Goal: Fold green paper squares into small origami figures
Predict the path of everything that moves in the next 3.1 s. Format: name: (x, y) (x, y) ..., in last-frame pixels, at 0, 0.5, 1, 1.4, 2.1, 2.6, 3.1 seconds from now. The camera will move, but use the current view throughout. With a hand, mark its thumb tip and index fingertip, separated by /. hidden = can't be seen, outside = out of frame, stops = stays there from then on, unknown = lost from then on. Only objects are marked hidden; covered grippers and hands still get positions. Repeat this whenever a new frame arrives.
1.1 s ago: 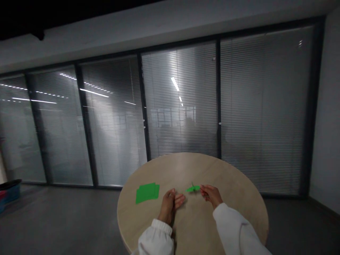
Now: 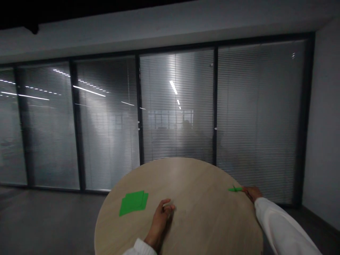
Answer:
left hand: (173, 205)/(170, 201) (172, 205)/(170, 201) (174, 205)/(173, 201) (181, 216)/(179, 203) unknown

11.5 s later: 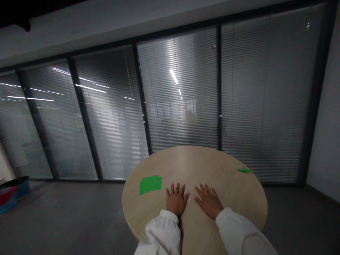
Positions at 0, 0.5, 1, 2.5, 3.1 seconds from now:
green paper sheet: (150, 184) (150, 184) (150, 184) (183, 184) (185, 191)
left hand: (188, 193)/(185, 185) (188, 193)/(185, 185) (174, 184)/(172, 177) (178, 174)/(180, 182) (182, 178)/(181, 186)
right hand: (194, 197)/(196, 187) (194, 197)/(195, 188) (197, 189)/(196, 176) (200, 190)/(189, 183) (190, 202)/(187, 201)

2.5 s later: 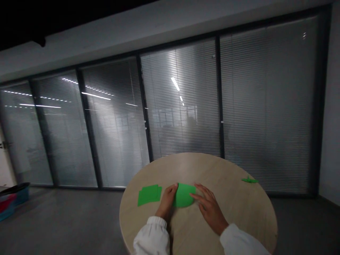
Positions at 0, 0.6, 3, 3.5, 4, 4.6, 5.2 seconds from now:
green paper sheet: (184, 195) (186, 203) (195, 202) (195, 201) (187, 203) (189, 200) (190, 197)
left hand: (179, 183)/(181, 192) (184, 189)/(182, 197) (194, 202)/(188, 201) (187, 194)/(185, 197) (179, 187)/(178, 197) (187, 191)/(187, 200) (191, 196)/(193, 208)
right hand: (202, 202)/(191, 194) (192, 215)/(189, 214) (195, 193)/(195, 193) unknown

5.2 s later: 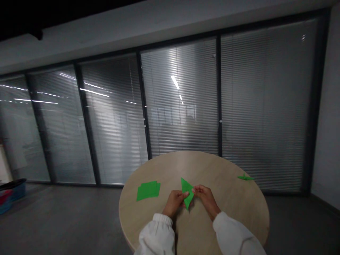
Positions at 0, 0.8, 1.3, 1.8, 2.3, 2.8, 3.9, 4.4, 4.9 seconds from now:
green paper sheet: (187, 193) (190, 187) (192, 184) (187, 193) (186, 195) (184, 200) (183, 196) (189, 193) (190, 194)
left hand: (189, 191)/(190, 203) (191, 195)/(192, 204) (191, 195)/(190, 203) (188, 191)/(189, 200) (186, 188)/(185, 197) (183, 186)/(183, 194) (181, 187)/(180, 193) (188, 192)/(189, 196) (191, 195)/(189, 197)
right hand: (192, 189)/(192, 191) (195, 186)/(195, 187) (197, 184)/(197, 185) unknown

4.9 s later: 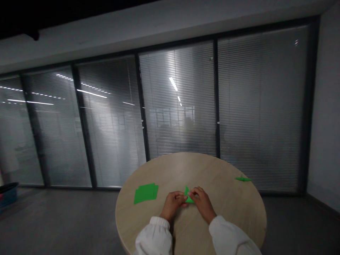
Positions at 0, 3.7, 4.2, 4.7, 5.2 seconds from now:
green paper sheet: (189, 196) (186, 190) (189, 201) (188, 204) (184, 194)
left hand: (189, 197)/(187, 199) (179, 187)/(180, 192) (184, 190)/(183, 197) (186, 192)/(184, 197) (180, 188)/(182, 191)

